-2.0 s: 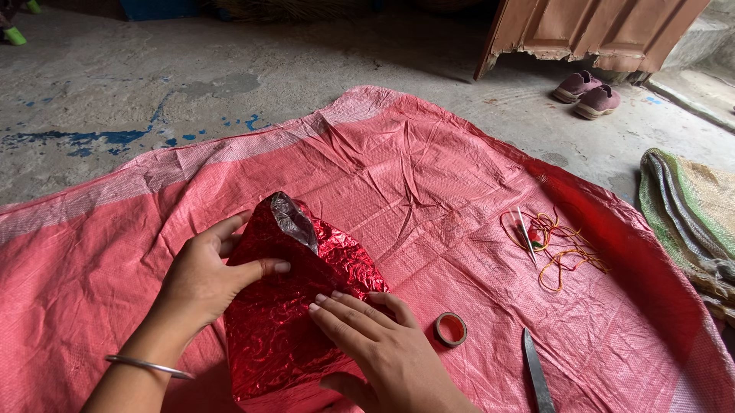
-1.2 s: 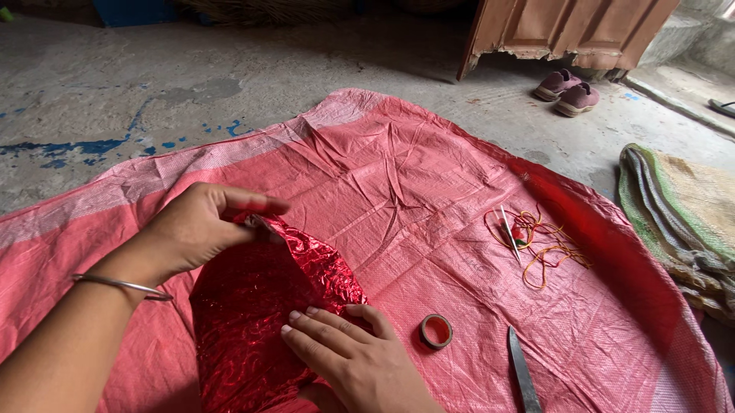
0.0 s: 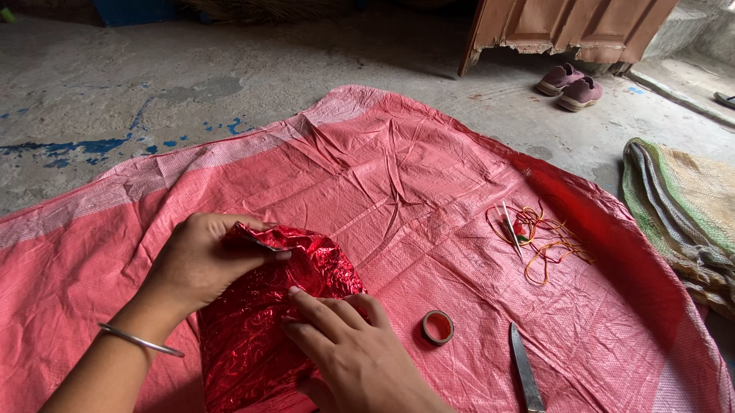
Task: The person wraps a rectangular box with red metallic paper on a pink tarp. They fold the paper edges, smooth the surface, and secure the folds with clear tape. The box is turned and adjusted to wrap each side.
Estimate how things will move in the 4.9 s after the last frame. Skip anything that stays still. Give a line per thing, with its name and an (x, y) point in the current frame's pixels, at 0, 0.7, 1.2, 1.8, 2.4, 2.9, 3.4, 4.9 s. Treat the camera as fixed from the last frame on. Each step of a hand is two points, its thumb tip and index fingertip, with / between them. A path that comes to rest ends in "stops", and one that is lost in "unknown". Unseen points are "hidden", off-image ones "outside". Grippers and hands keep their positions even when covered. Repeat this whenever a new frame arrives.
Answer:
box wrapped in red metallic paper: (276, 319) (280, 321) (280, 329) (286, 336) (279, 341) (282, 345) stops
left hand: (276, 260)/(283, 246) (272, 259)/(287, 239) (290, 291)/(298, 267) (292, 321)/(293, 283) (291, 358)/(303, 323) (284, 347)/(289, 319) (290, 335)/(286, 309) (282, 329)/(281, 302)
right hand: (304, 388)/(289, 322) (302, 394)/(287, 300) (307, 406)/(290, 299) (317, 399)/(301, 327) (341, 378)/(314, 340) (325, 302)/(305, 282) (322, 297)/(310, 282) (299, 344)/(297, 302)

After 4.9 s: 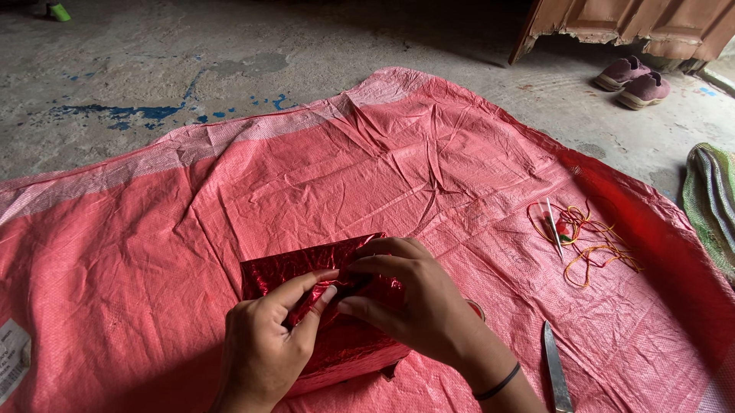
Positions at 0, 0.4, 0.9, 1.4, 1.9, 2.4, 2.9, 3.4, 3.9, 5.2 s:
left hand: (329, 293)/(328, 268) (319, 311)/(319, 262) (341, 329)/(314, 274) (241, 281)/(244, 284) (292, 300)/(259, 283) (307, 300)/(288, 268) (300, 313)/(297, 280) (313, 322)/(299, 279) (302, 327)/(303, 274) (311, 290)/(318, 278)
right hand: (347, 309)/(347, 269) (349, 308)/(345, 269) (341, 312)/(331, 284) (340, 310)/(330, 305) (339, 320)/(331, 297) (338, 316)/(328, 294) (340, 312)/(332, 289) (342, 315)/(330, 285) (340, 309)/(334, 288) (342, 304)/(343, 281)

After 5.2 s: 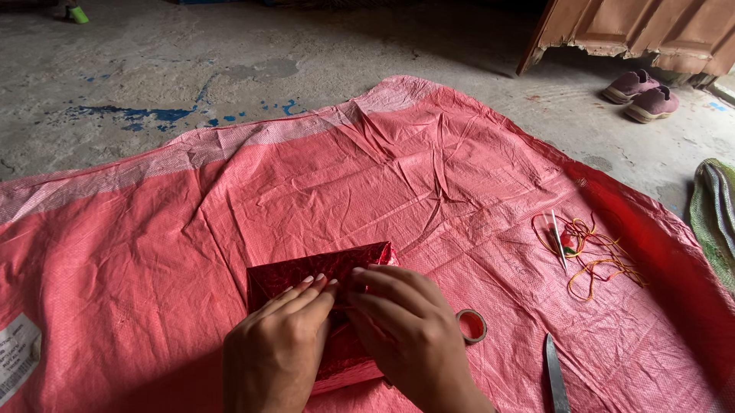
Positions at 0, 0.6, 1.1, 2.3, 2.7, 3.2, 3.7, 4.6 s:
left hand: (323, 300)/(329, 288) (335, 310)/(339, 296) (332, 308)/(343, 284) (356, 358)/(349, 316) (362, 362)/(351, 327) (379, 387)/(352, 249) (342, 384)/(367, 276) (351, 354)/(365, 304)
right hand: (354, 316)/(355, 294) (343, 379)/(356, 319) (346, 375)/(359, 316) (377, 357)/(380, 300) (370, 364)/(359, 295) (357, 370)/(364, 311) (350, 378)/(394, 293) (463, 349)/(470, 316)

